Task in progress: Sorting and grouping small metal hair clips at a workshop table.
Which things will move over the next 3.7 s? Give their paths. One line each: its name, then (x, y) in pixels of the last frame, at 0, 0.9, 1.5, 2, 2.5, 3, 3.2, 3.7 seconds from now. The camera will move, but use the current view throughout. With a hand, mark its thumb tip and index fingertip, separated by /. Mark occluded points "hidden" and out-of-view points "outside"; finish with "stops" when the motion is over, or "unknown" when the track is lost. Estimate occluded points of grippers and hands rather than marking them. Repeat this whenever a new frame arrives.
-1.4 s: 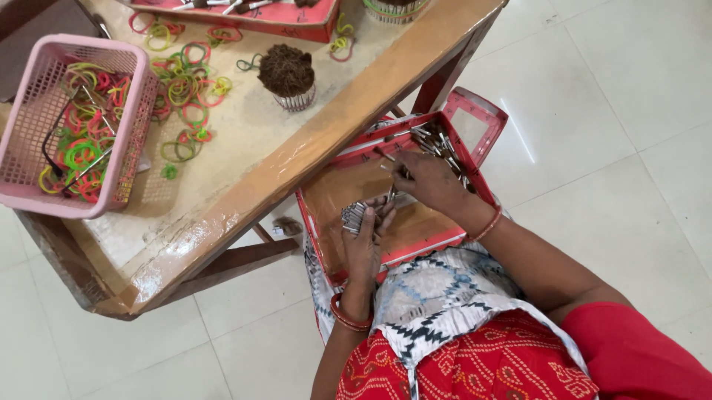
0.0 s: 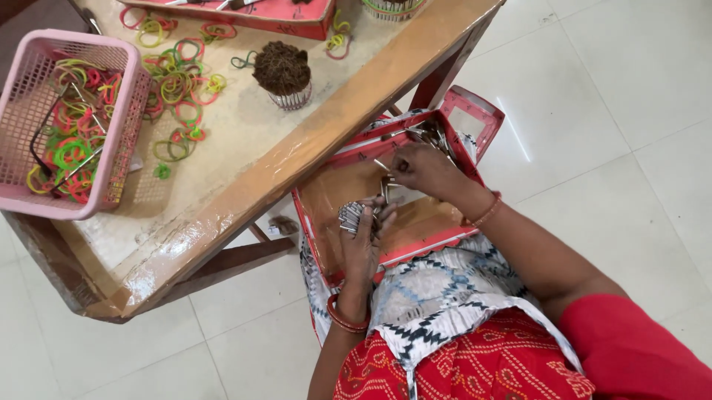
silver clip with brown tip: (383, 166) (379, 201) hidden hidden hidden hidden hidden hidden
silver clip with brown tip: hidden hidden (386, 168) (389, 147) (392, 152) (388, 156) (387, 157) (391, 205)
left hand: (365, 209)/(372, 203) (372, 210)/(377, 206) (369, 213)/(376, 206) (370, 209)/(376, 203) (370, 211)/(377, 204) (372, 211)/(380, 203) (369, 208)/(376, 201) (400, 227)/(397, 211)
right hand: (393, 178)/(398, 168) (387, 216)/(386, 205) (403, 174)/(401, 163) (413, 148)/(402, 144) (402, 153)/(402, 143) (395, 155)/(388, 145) (395, 159)/(393, 149) (378, 255)/(357, 207)

